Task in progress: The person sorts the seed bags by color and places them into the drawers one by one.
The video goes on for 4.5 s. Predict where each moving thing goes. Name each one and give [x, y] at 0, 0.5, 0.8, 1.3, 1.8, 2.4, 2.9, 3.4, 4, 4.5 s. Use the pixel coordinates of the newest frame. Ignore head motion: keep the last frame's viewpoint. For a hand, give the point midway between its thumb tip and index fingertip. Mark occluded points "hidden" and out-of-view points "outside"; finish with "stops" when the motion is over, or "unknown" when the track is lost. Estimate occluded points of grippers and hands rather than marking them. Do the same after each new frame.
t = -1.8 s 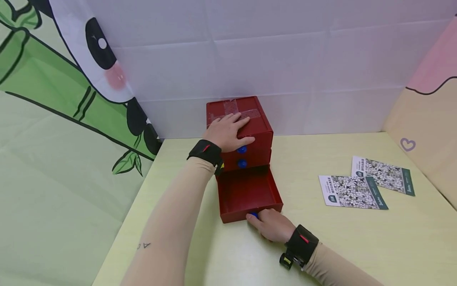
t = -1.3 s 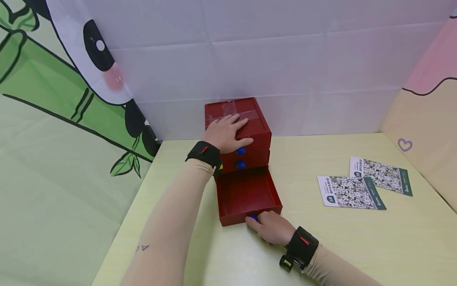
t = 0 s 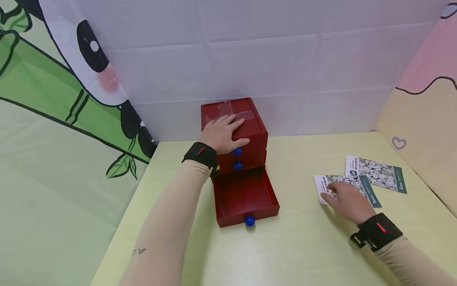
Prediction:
white flower seed packet: [347, 190] [344, 189] [342, 190] [330, 187] [318, 187] [313, 186] [313, 185] [314, 187] [312, 189] [311, 184]
right hand: [317, 192] [326, 196] [323, 198] [313, 196] [302, 194] [307, 182] [321, 191] [323, 191] [322, 189] [322, 179]

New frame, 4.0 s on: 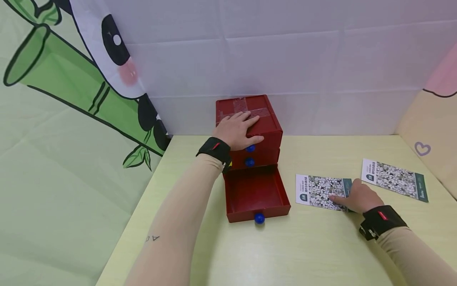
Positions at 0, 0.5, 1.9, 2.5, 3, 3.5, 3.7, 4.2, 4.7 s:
white flower seed packet: [325, 192] [324, 187] [327, 179] [325, 173] [320, 171] [307, 173] [301, 174] [289, 179] [280, 184]
right hand: [336, 193] [336, 183] [346, 167] [346, 160] [340, 157] [325, 158] [318, 159] [305, 163] [295, 167]

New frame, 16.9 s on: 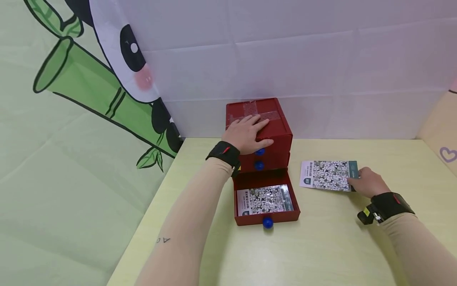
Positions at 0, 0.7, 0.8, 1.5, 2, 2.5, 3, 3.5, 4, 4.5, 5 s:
white flower seed packet: [330, 176] [336, 175] [338, 175] [339, 177] [333, 178] [322, 182] [313, 183] [305, 185] [299, 186] [295, 189] [291, 189]
right hand: [347, 177] [355, 173] [357, 173] [361, 175] [354, 175] [342, 176] [329, 173] [318, 173] [310, 176] [305, 176] [300, 174]

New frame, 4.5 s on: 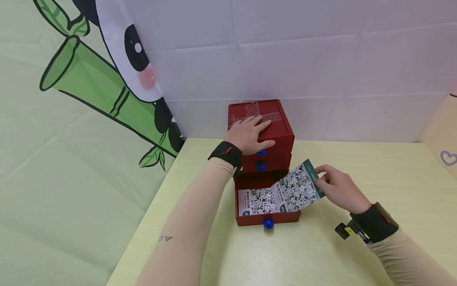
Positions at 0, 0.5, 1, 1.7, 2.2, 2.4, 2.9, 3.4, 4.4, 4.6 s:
white flower seed packet: [297, 188] [293, 189] [287, 191] [275, 195] [270, 197] [269, 197] [267, 199] stops
right hand: [307, 175] [302, 174] [298, 177] [285, 182] [278, 184] [278, 184] [278, 183] [278, 183] [269, 228] [268, 232]

